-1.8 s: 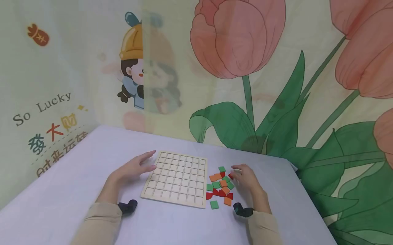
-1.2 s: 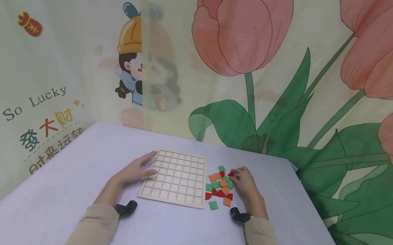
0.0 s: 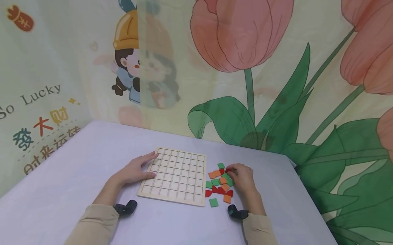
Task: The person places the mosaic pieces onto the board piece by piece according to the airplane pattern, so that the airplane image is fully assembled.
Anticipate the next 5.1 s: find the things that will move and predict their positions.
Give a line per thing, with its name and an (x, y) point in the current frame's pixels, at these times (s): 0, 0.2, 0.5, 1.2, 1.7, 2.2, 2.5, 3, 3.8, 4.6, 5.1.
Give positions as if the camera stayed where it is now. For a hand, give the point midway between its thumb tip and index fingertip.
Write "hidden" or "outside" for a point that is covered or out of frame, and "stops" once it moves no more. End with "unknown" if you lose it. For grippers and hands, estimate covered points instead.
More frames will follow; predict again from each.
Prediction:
red quarter-circle tile: (228, 169) (227, 167) (214, 163) (202, 164) (200, 166) stops
right hand: (227, 171) (225, 169) (212, 164) (201, 165) (198, 166) (198, 167) (197, 167) (198, 167) stops

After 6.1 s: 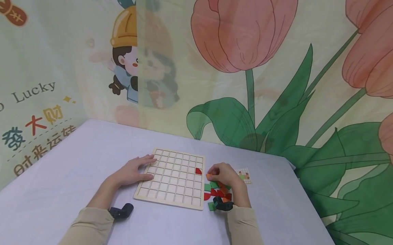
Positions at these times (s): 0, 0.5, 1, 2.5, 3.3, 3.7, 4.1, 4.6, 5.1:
orange square tile: (209, 177) (210, 176) (207, 174) (198, 177) stops
right hand: (206, 177) (207, 178) (205, 177) (197, 179) (207, 168) (225, 161) (236, 166) (233, 182) (222, 185)

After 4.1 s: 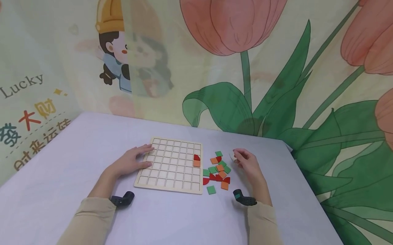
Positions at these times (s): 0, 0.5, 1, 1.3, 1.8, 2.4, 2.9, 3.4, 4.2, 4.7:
red quarter-circle tile: (227, 180) (227, 180) (227, 180) (227, 180) (227, 180) (229, 179) (232, 181) (232, 176) (231, 173) (199, 168)
right hand: (233, 151) (231, 166) (221, 169) (224, 173) (227, 181) (228, 181) (228, 181) (227, 181) (226, 177) (198, 168)

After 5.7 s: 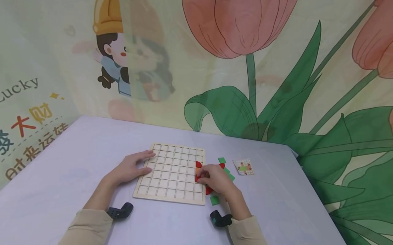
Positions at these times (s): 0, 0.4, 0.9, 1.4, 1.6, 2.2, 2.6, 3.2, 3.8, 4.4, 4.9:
orange square tile: hidden hidden (223, 176) (219, 174) (206, 173) (192, 175) stops
orange square tile: (225, 183) (225, 183) (225, 183) (225, 183) (225, 183) (225, 183) (225, 183) (225, 183) (225, 181) (223, 176) (193, 170)
right hand: (196, 181) (208, 174) (225, 175) (220, 176) (207, 174) (192, 177) (191, 180) (226, 181) (224, 183) (221, 175) (192, 168)

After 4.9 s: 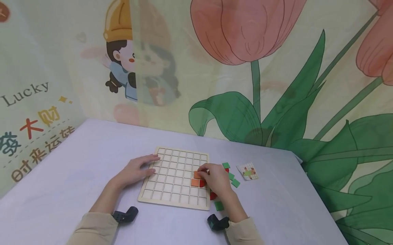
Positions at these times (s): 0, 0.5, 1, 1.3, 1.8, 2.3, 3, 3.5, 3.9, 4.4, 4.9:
green square tile: (236, 183) (236, 183) (236, 183) (236, 183) (234, 183) (215, 171) (187, 178) (188, 174) stops
right hand: (197, 173) (194, 175) (204, 173) (230, 182) (233, 186) (211, 174) (184, 178) (185, 175) (185, 174) (186, 175) (225, 165)

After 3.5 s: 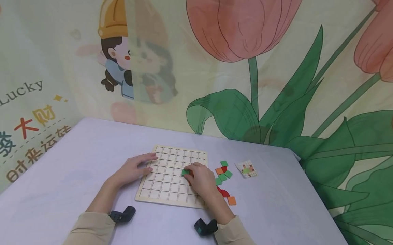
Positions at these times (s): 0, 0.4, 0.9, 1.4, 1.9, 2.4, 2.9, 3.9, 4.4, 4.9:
green square tile: (224, 163) (224, 163) (224, 163) (224, 163) (223, 164) (223, 164) (222, 162) (185, 180) stops
right hand: (183, 173) (183, 172) (184, 174) (223, 163) (224, 166) (225, 166) (223, 164) (213, 169) (225, 176) (224, 174)

